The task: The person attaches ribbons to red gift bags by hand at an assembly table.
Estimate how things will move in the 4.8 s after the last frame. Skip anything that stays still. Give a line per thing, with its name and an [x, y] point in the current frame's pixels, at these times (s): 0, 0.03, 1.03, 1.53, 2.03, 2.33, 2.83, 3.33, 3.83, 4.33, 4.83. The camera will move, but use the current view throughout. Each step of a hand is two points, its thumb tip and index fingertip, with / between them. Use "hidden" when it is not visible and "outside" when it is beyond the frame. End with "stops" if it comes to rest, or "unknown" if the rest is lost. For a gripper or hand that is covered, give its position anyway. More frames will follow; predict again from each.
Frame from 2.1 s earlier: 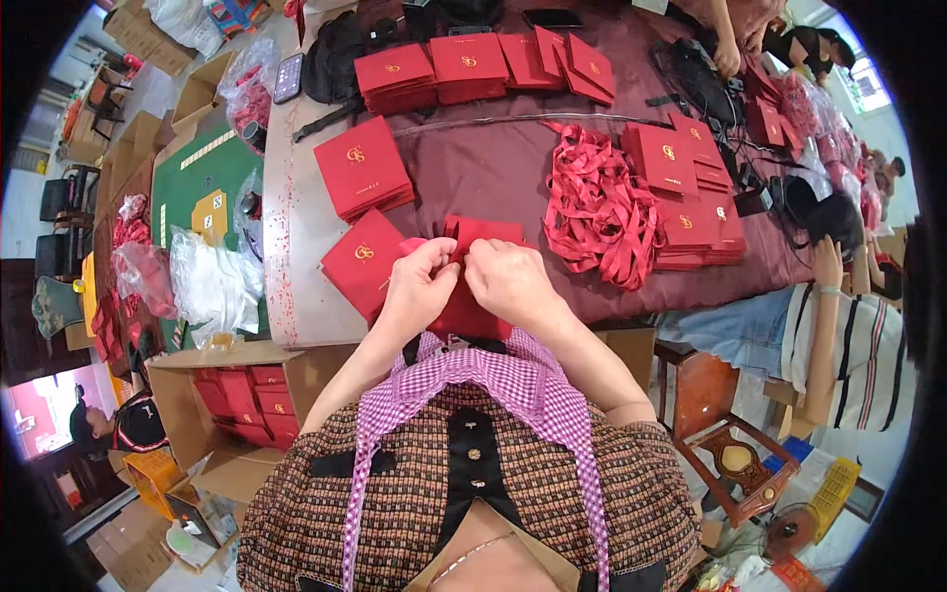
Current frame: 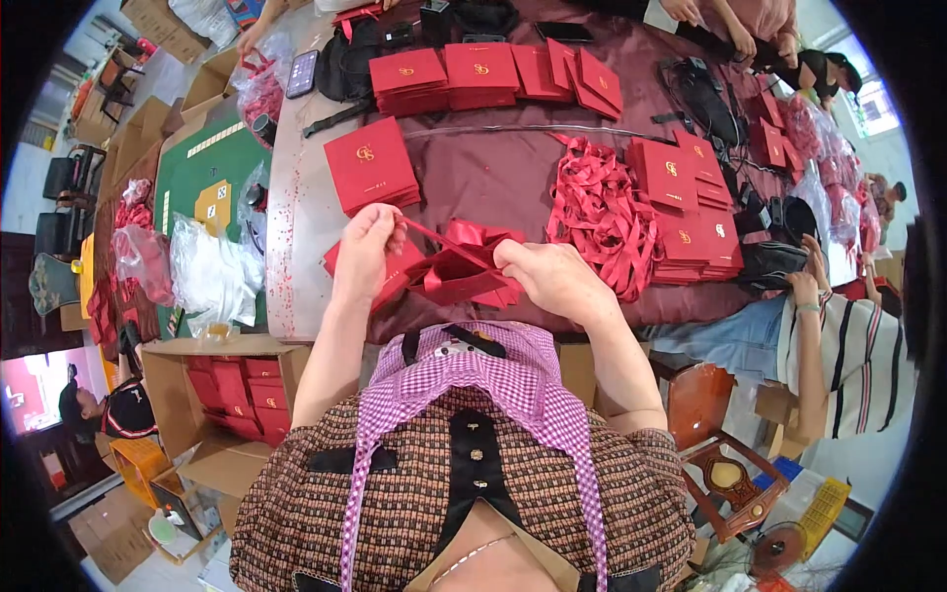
red gift bag with gold logo: [468, 277] [466, 277] [466, 281] [470, 276] [462, 280] [467, 278] [461, 263] [467, 245] [469, 242] [477, 238] [480, 237]
red satin ribbon: [432, 237] [430, 237] [413, 256] [424, 255] [400, 231] [433, 227] [493, 219] [495, 205] [471, 232] [472, 223] [477, 222]
left hand: [387, 210]/[400, 217] [387, 210]/[399, 216] [393, 236]/[389, 232] [418, 290]/[436, 265] [382, 234]/[386, 224] [440, 272]/[433, 259] [427, 252]/[422, 251] [423, 248]/[430, 241] [427, 250]/[430, 237] [437, 250]/[439, 239] [441, 255]/[443, 241]
right hand: [509, 270]/[508, 262] [508, 268]/[507, 260] [503, 253]/[500, 248] [494, 246]/[492, 239] [493, 250]/[491, 243] [491, 246]/[487, 239] [551, 232]/[533, 221] [537, 233]/[530, 220] [500, 258]/[488, 249] [462, 269]/[466, 264] [465, 266]/[470, 263]

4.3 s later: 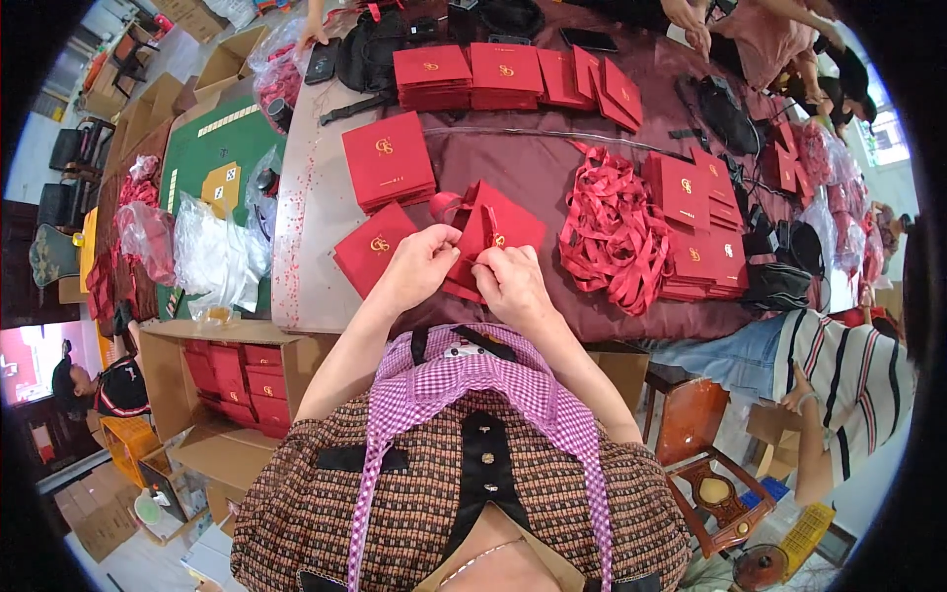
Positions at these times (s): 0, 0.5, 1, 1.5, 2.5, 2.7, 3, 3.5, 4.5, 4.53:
red gift bag with gold logo: [494, 241] [498, 241] [495, 236] [494, 243] [516, 252] [516, 259] [518, 282] [522, 305] [500, 289] [499, 286]
red satin ribbon: [491, 226] [497, 226] [503, 229] [492, 226] [514, 241] [513, 245] [499, 257] [476, 278] [505, 251] [504, 249]
left hand: [453, 251]/[456, 239] [457, 256]/[460, 241] [460, 256]/[466, 244] [453, 254]/[454, 240] [464, 274]/[475, 263] [465, 279]/[473, 270] [475, 292]/[482, 287] [452, 264]/[456, 263] [477, 276]/[488, 272] [475, 272]/[487, 266]
right hand: [477, 271]/[482, 267] [480, 269]/[486, 266] [479, 270]/[488, 269] [485, 266]/[493, 270] [488, 279]/[495, 280] [483, 287]/[491, 287] [495, 293]/[499, 279] [504, 310]/[509, 308] [531, 224]/[529, 227] [533, 221]/[530, 226]

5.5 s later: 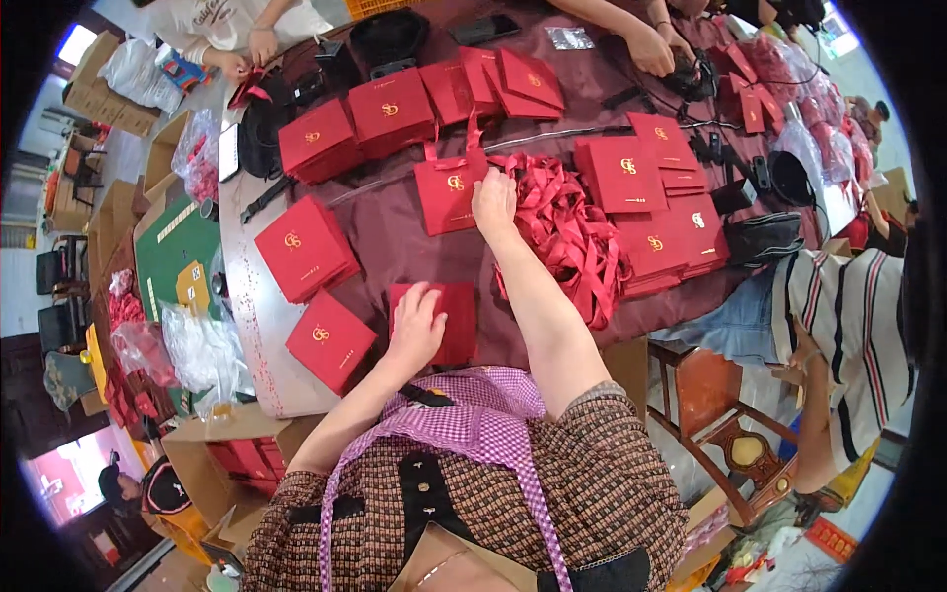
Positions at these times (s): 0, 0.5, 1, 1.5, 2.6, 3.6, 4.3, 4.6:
red gift bag with gold logo: [435, 321] [435, 321] [435, 321] [435, 321] [431, 324] [399, 337] [394, 346] [396, 349]
red satin ribbon: hidden hidden hidden [543, 177] [489, 307] [475, 275] [467, 296] [469, 298]
left hand: [441, 315]/[435, 290] [434, 329]/[425, 303] [435, 333]/[413, 300] [433, 332]/[411, 296] [411, 311]/[393, 298] [377, 318]/[378, 300] [377, 325]/[379, 310] [379, 329]/[383, 311]
right hand: [478, 184]/[491, 175] [469, 202]/[465, 187] [507, 207]/[536, 166] [555, 180]/[551, 167] [498, 291]/[496, 282] [447, 308]/[446, 301] [404, 325]/[403, 319] [404, 325]/[404, 319]

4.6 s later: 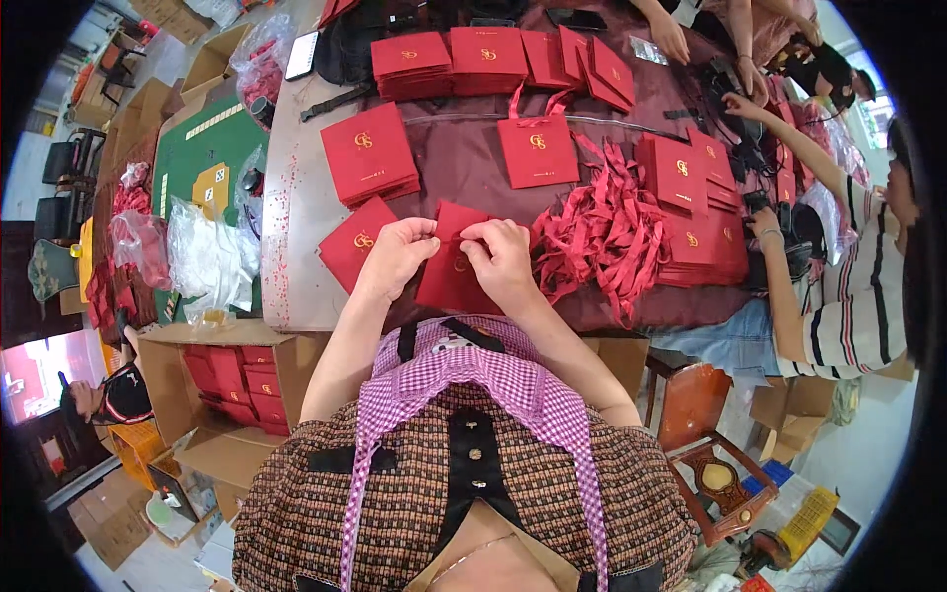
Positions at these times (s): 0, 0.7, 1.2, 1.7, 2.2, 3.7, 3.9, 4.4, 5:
red gift bag with gold logo: [460, 260] [460, 261] [463, 267] [471, 257] [473, 257] [456, 272] [457, 262] [458, 249] [457, 230]
red satin ribbon: [539, 231] [538, 234] [536, 238] [543, 237] [551, 238] [464, 238] [453, 226] [482, 217] [496, 201]
left hand: [437, 244]/[442, 229] [443, 245]/[448, 229] [450, 253]/[456, 236] [459, 252]/[465, 240] [455, 252]/[457, 246] [422, 257]/[418, 245] [430, 263]/[426, 256] [417, 245]/[409, 249] [414, 222]/[404, 230]
right hand: [467, 244]/[469, 237] [467, 242]/[474, 239] [471, 248]/[476, 241] [477, 251]/[480, 246] [480, 248]/[479, 233] [489, 242]/[486, 235] [480, 229]/[476, 221] [500, 247]/[510, 223] [571, 241]/[550, 225]

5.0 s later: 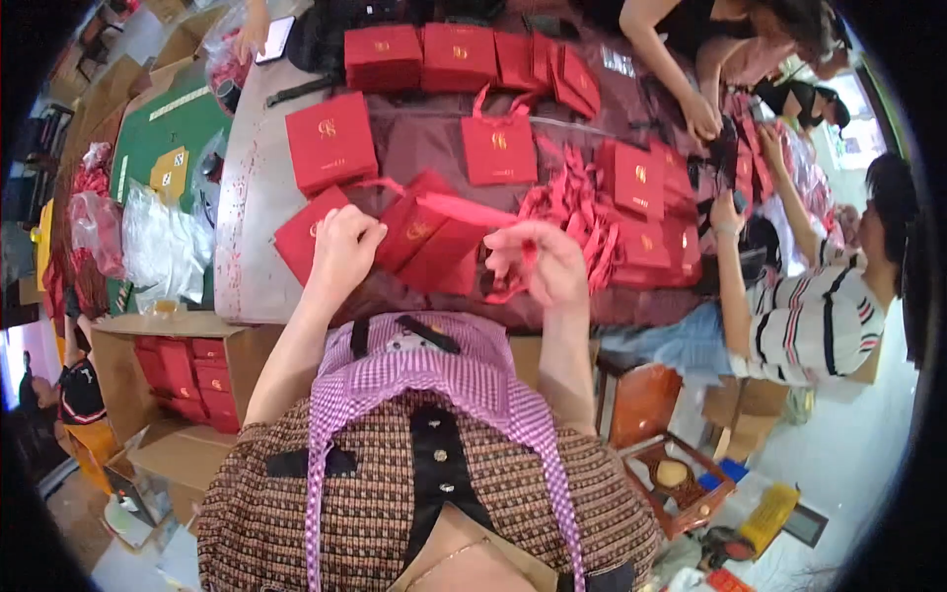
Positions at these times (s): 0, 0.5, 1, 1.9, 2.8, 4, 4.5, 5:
red gift bag with gold logo: [425, 237] [445, 246] [447, 237] [459, 236] [452, 237] [444, 275] [448, 282] [450, 271]
red satin ribbon: [466, 210] [461, 230] [440, 221] [447, 216] [441, 218] [454, 247] [448, 267] [451, 246]
left hand: [382, 227]/[372, 234] [398, 245]/[403, 248] [403, 249]/[409, 248] [417, 255]/[417, 248] [432, 260]/[429, 259] [414, 264]/[414, 264] [420, 312]/[432, 292] [417, 295]/[425, 281]
right hand: [536, 251]/[516, 235] [490, 272]/[490, 261] [436, 274]/[439, 267] [434, 270]/[441, 269] [443, 265]/[449, 271] [449, 280]/[449, 275] [453, 303]/[449, 298] [441, 299]/[448, 293]

